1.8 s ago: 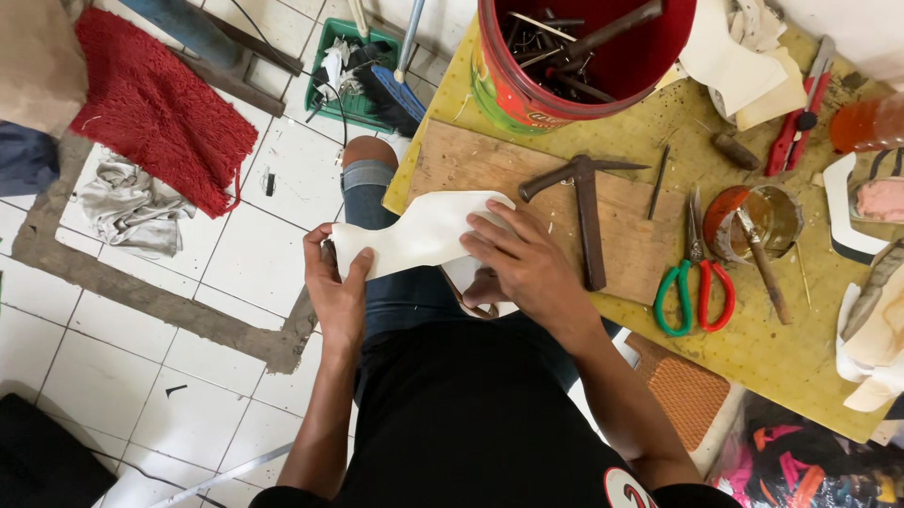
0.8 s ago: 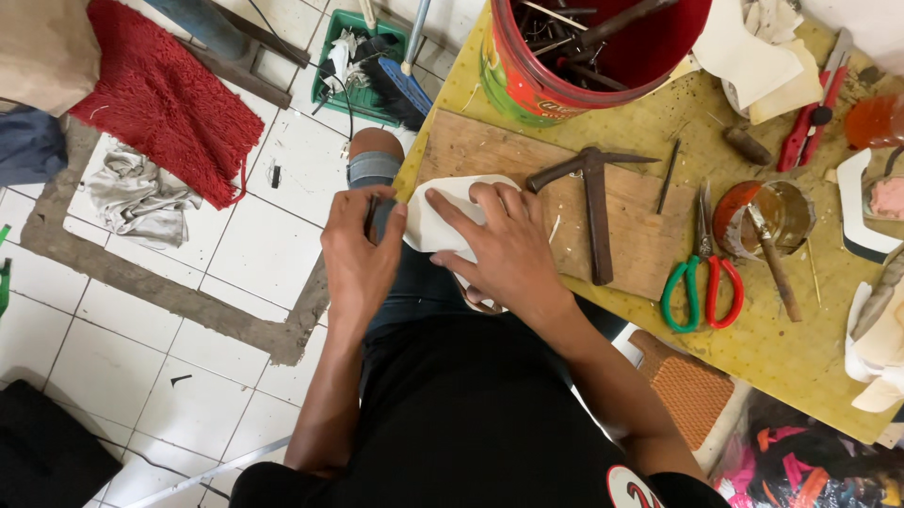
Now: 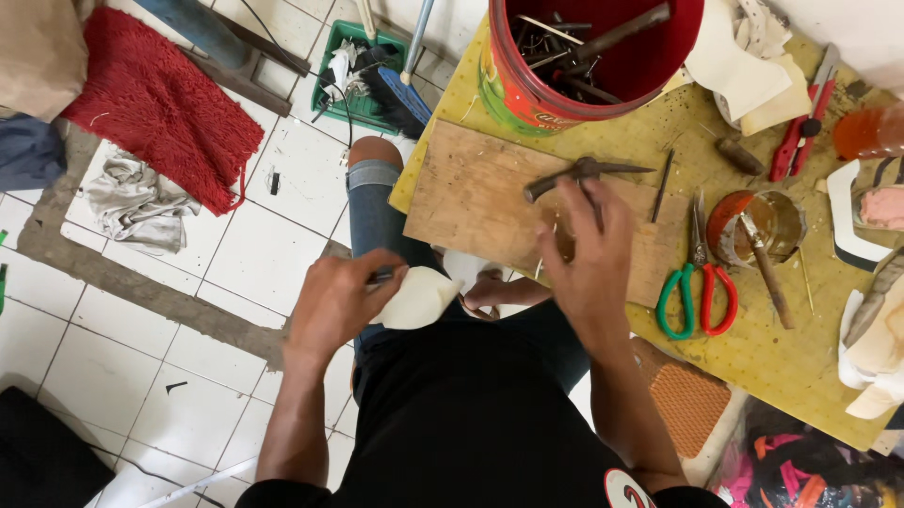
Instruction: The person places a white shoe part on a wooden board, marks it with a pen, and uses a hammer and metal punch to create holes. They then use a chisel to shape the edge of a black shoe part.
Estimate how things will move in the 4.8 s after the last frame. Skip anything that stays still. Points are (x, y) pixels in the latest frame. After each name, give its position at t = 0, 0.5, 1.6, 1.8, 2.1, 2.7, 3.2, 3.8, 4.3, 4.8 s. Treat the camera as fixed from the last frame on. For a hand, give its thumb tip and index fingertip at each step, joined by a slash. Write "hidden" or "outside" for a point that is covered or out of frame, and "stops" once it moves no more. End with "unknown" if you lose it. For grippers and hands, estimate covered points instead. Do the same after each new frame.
white shoe part: (415, 298) (416, 252) (382, 251) (413, 205) (406, 237) hidden hidden (442, 250) (434, 227) (449, 203)
wooden board: (544, 214) (542, 211) (514, 260) (515, 234) (519, 235) (506, 226) (541, 237) stops
hammer: (589, 198) (659, 184) (697, 193) (680, 217) (629, 197) (644, 195) stops
thick metal punch: (381, 277) hidden hidden hidden hidden (427, 299) (448, 339) (365, 272) (354, 243) (391, 196)
left hand: (402, 272)/(399, 270) (408, 228)/(425, 204) (420, 161)/(361, 195) (431, 136)/(403, 165) (396, 192)/(383, 179) (457, 302)/(475, 297) (481, 345)/(492, 343) (393, 270)/(393, 265) (390, 230)/(385, 232) (417, 192)/(404, 206)
right hand: (542, 224)/(560, 181) (647, 196)/(665, 184) (693, 209)/(707, 210) (647, 217)/(665, 221) (604, 202)/(631, 197) (483, 241)/(507, 188) (519, 303)/(478, 252) (472, 223)/(472, 222) (472, 196)/(465, 184) (509, 168)/(490, 159)

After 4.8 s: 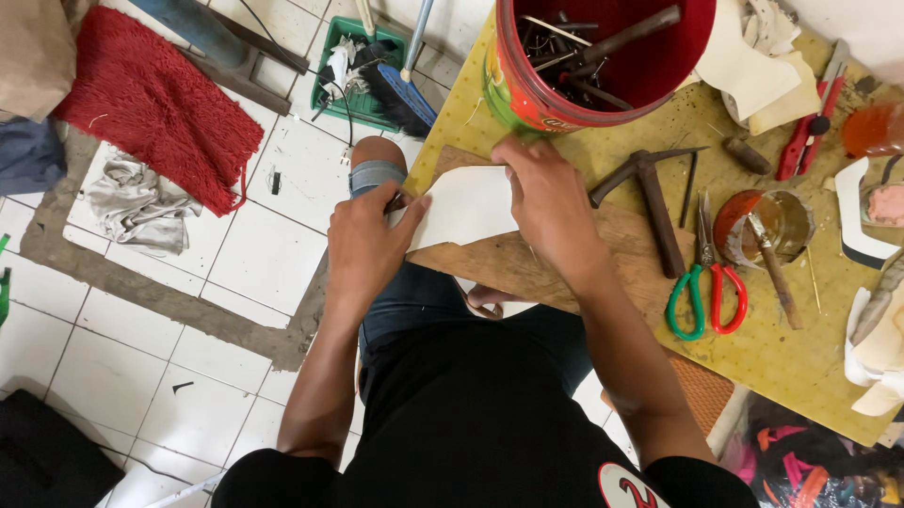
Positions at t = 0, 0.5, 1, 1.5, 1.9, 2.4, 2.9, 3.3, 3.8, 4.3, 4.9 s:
white shoe part: (455, 207) (450, 200) (451, 201) (474, 202) stops
thick metal punch: (397, 202) (401, 187) (393, 154) (435, 177) (428, 153) (429, 159) (433, 162) (436, 168) (442, 168) (444, 166) (457, 163)
left hand: (423, 197)/(409, 211) (420, 181)/(412, 194) (402, 156)/(423, 153) (454, 181)/(453, 168) (445, 157)/(442, 149) (448, 163)/(445, 163) (452, 163)/(450, 160) (454, 167)/(450, 162) (455, 167)/(455, 162) (455, 166)/(456, 163) (457, 168)/(460, 168)
right hand: (515, 172)/(496, 163) (479, 206)/(455, 181) (492, 217)/(461, 179) (492, 220)/(462, 180) (491, 218)/(462, 181) (489, 215)/(459, 181) (487, 216)/(459, 181) (486, 214)/(459, 181) (487, 218)/(460, 183) (485, 219)/(460, 183) (642, 204)/(662, 172)

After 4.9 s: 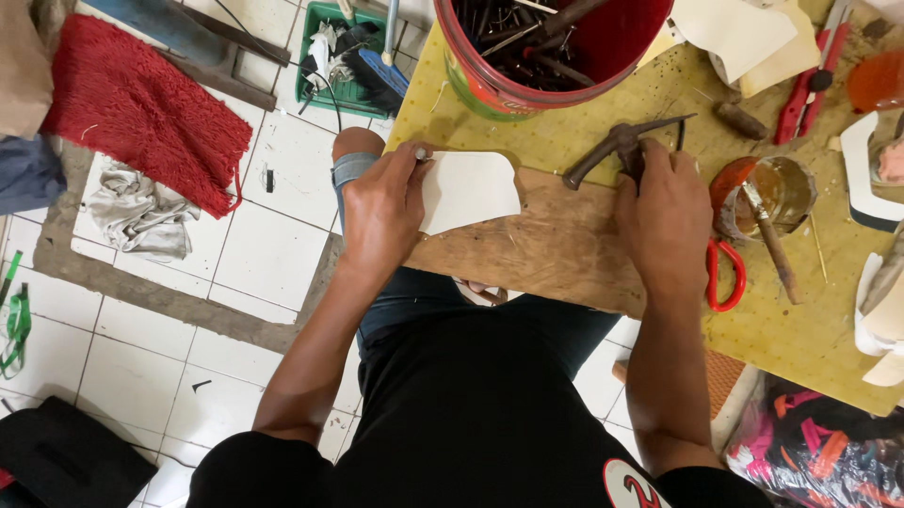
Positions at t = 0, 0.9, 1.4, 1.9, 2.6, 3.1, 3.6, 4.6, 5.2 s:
white shoe part: (455, 193) (455, 193) (455, 193) (455, 193) (455, 193) (435, 200) (422, 214) stops
hammer: (631, 159) (474, 158) (593, 170) (465, 175) (480, 144) (663, 196) (423, 168) (395, 171) (349, 239)
thick metal punch: (422, 155) (431, 149) (434, 149) (435, 151) (438, 156) (554, 186) (422, 162) (431, 148) (427, 152)
left hand: (423, 160)/(425, 160) (424, 161)/(426, 150) (427, 159)/(429, 152) (426, 161)/(429, 155) (422, 175)/(413, 138) (405, 185)/(383, 163) (426, 191)/(409, 156) (431, 157)/(435, 152) (428, 160)/(424, 169)
right hand: (626, 181)/(645, 146) (467, 178)/(452, 113) (463, 194)/(477, 156) (454, 183)/(482, 192) (445, 155)/(454, 150) (594, 178)/(625, 196) (417, 143)/(427, 145) (416, 149)/(428, 151) (421, 176)/(449, 141)

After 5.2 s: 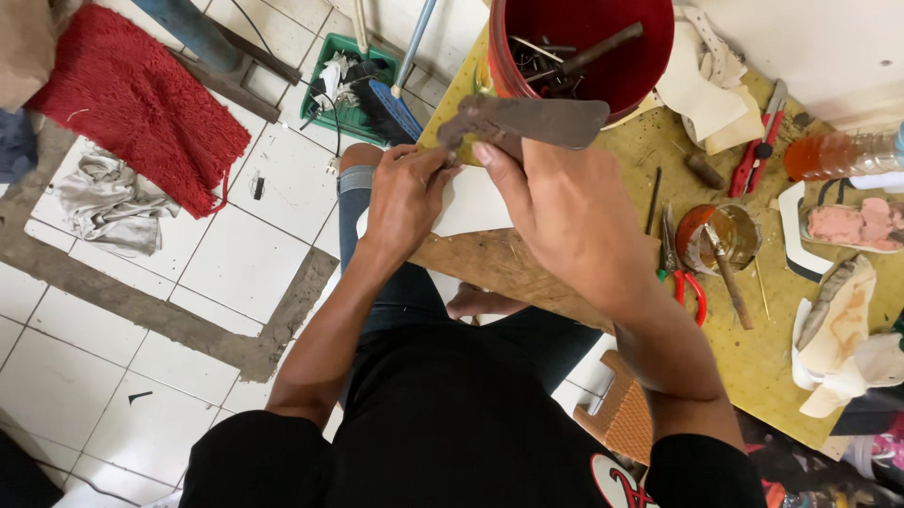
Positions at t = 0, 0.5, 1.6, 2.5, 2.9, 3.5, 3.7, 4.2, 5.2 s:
white shoe part: (462, 202) (462, 202) (465, 197) (450, 216) (460, 206) (476, 187) (476, 187) (476, 187) (459, 206)
hammer: (511, 133) (485, 137) (642, 174) (594, 218) stops
thick metal punch: (452, 159) (455, 163) (571, 163) (579, 156) (573, 151) (542, 198) (541, 205) (537, 214) (605, 152)
left hand: (455, 165)/(451, 172) (455, 183)/(432, 148) (421, 206)/(392, 174) (414, 261)/(382, 240) (418, 234)/(381, 202) (514, 208)/(517, 183) (515, 215)/(518, 193) (508, 212)/(522, 192) (417, 197)/(404, 172)
right hand: (483, 153)/(503, 134) (452, 163)/(479, 163) (596, 175)/(608, 172) (584, 246)/(578, 216) (568, 164)/(572, 136) (551, 195)/(546, 191) (551, 201)/(548, 196) (549, 210)/(550, 213) (649, 176)/(656, 171)

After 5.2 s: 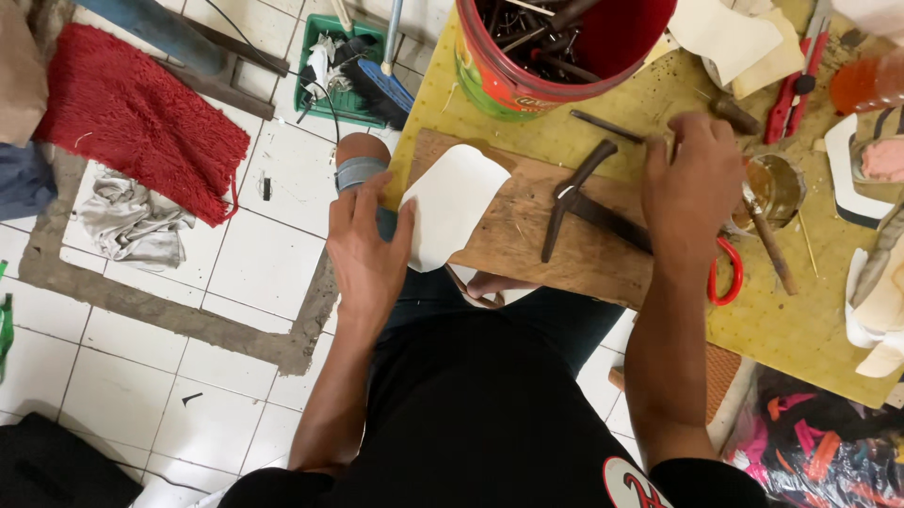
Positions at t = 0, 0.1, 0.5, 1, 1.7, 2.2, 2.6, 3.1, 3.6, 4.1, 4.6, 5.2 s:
thin metal rod tool: (674, 147) (675, 145) (657, 131) (531, 199) (494, 271) (493, 274) (492, 276) (507, 271) (504, 281) (496, 280) (506, 276) (504, 277)
left hand: (406, 200)/(389, 175) (409, 204)/(387, 180) (395, 222)/(378, 192) (409, 201)/(402, 202) (483, 270)/(481, 259) (481, 271)/(476, 274) (482, 278)/(474, 274) (495, 294)/(496, 287) (489, 288)/(492, 286) (481, 282)/(489, 281) stops
right hand: (662, 139)/(671, 132) (663, 148)/(678, 137) (672, 147)/(673, 113) (542, 200)/(524, 204) (498, 263)/(478, 281) (503, 267)/(485, 291) (500, 268)/(482, 269) (524, 256)/(509, 268) (521, 261)/(503, 273) (512, 262)/(494, 270) (522, 260)/(503, 271) (523, 262)/(502, 269)

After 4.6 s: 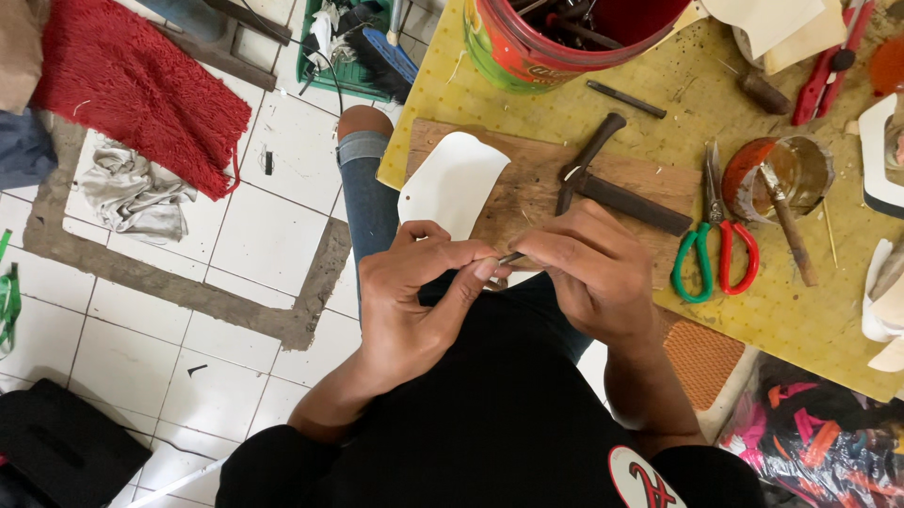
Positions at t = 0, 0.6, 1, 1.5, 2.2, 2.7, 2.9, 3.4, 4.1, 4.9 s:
white shoe part: (448, 189) (448, 189) (448, 189) (448, 189) (446, 197) (432, 202) (428, 207) (436, 198) (434, 206) (428, 207)
thin metal rod tool: (511, 258) (510, 259) (514, 253) (496, 247) (523, 193) (481, 145) (471, 143) (490, 166) (391, 170) (374, 136)
left hand: (493, 263)/(502, 263) (489, 262)/(496, 261) (485, 256)/(480, 267) (468, 247)/(469, 257) (435, 244)/(417, 235) (401, 218)/(364, 198) (396, 237)/(366, 217) (427, 186)/(430, 161) (404, 175)/(407, 171) (399, 142)/(399, 142)
right hand: (529, 241)/(508, 253) (530, 243)/(507, 250) (535, 242)/(516, 250) (508, 246)/(491, 246) (504, 192)/(510, 178) (464, 149)/(476, 161) (453, 152)/(463, 146) (472, 157)/(463, 148) (447, 151)/(442, 122) (449, 158)/(442, 158)

